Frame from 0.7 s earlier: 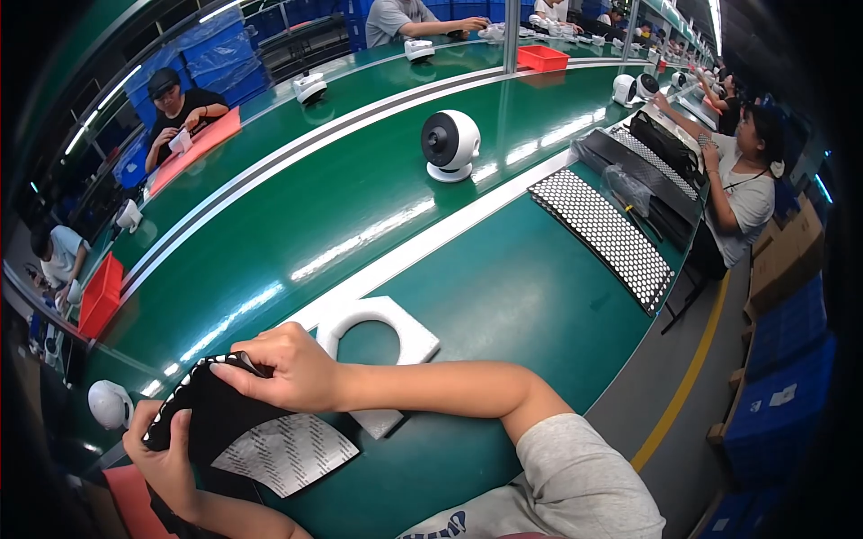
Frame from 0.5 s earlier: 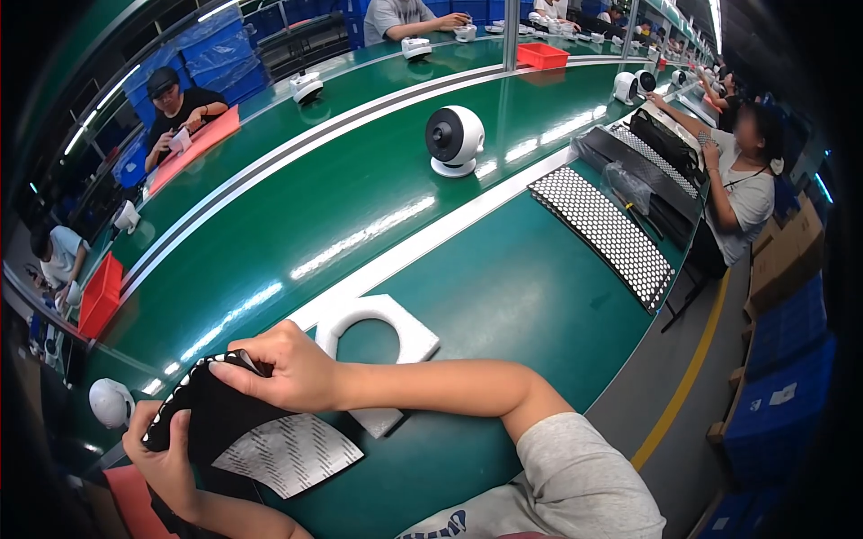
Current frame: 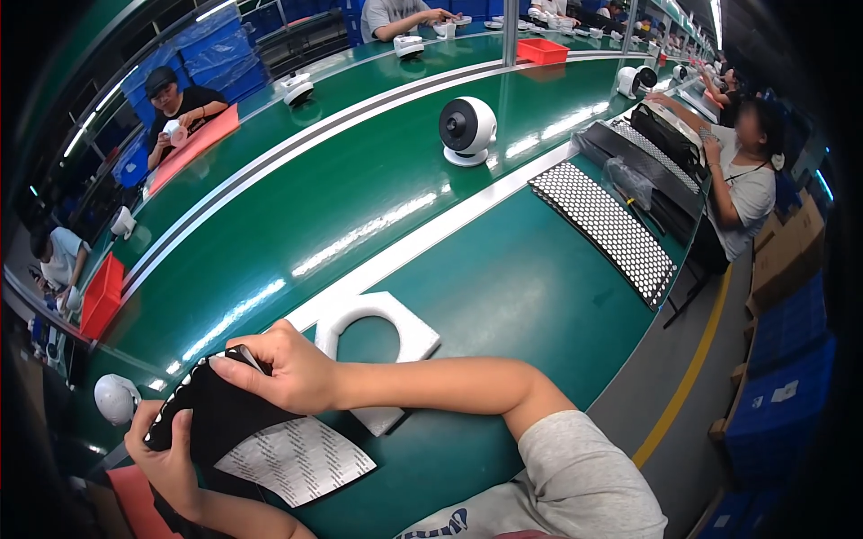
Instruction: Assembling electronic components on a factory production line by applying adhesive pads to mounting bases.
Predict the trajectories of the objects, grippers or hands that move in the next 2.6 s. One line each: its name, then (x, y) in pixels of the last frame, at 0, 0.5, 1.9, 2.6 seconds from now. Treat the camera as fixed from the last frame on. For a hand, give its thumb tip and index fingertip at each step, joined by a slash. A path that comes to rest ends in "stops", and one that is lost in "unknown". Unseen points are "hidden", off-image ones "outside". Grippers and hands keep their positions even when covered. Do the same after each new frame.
black adhesive pad sheet with white printed backing: (254, 426) (259, 423) (277, 422) (272, 426)
right hand: (221, 363)/(250, 379) (222, 363)/(245, 376) (271, 330)/(275, 353) (254, 344)/(247, 370)

